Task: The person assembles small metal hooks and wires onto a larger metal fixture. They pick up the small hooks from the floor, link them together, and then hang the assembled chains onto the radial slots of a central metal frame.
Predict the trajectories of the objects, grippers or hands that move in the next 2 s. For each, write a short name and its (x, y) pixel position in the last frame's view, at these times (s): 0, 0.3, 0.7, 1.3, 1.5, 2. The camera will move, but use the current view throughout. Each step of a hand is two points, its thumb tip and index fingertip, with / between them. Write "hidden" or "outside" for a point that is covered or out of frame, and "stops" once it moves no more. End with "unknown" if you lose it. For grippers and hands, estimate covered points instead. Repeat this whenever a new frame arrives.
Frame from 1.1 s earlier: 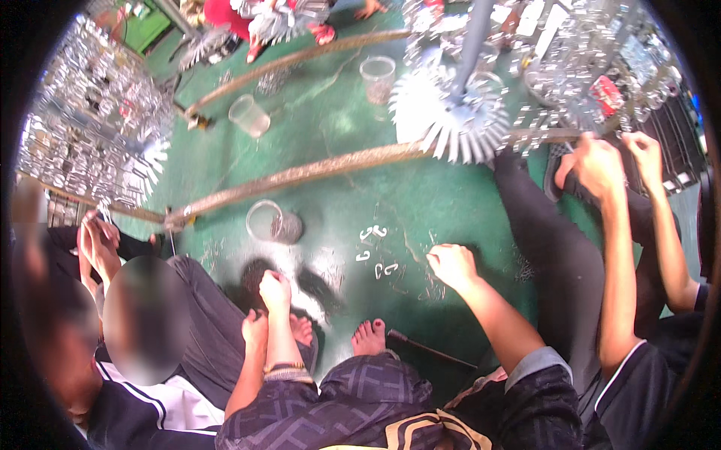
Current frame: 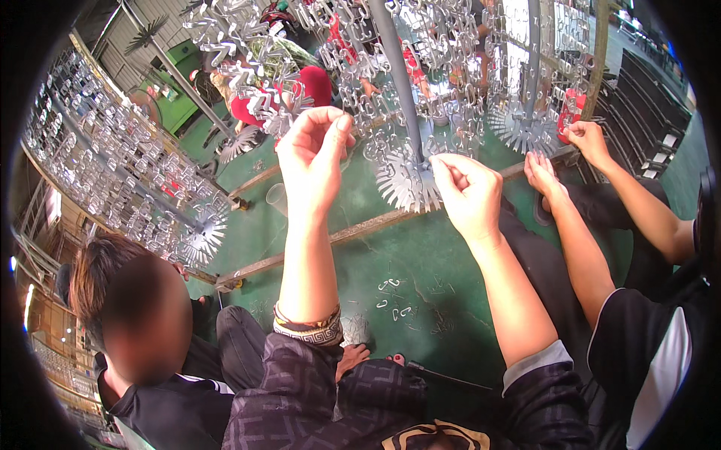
small metal hook: (429, 162) (442, 145) (432, 146) (424, 144) (424, 131) (411, 134)
linked small metal hooks: (353, 127) (370, 105) (382, 103) (396, 103) (399, 107) (401, 117)
left hand: (347, 122)/(343, 118) (362, 95)/(361, 95) (378, 94)/(379, 95) (395, 89)/(394, 90) (395, 90)/(395, 90) (397, 99)/(393, 96)
right hand: (437, 164)/(439, 160) (450, 147)/(450, 139) (448, 153)/(446, 144) (432, 156)/(434, 140) (423, 143)/(428, 123) (415, 140)/(422, 124)

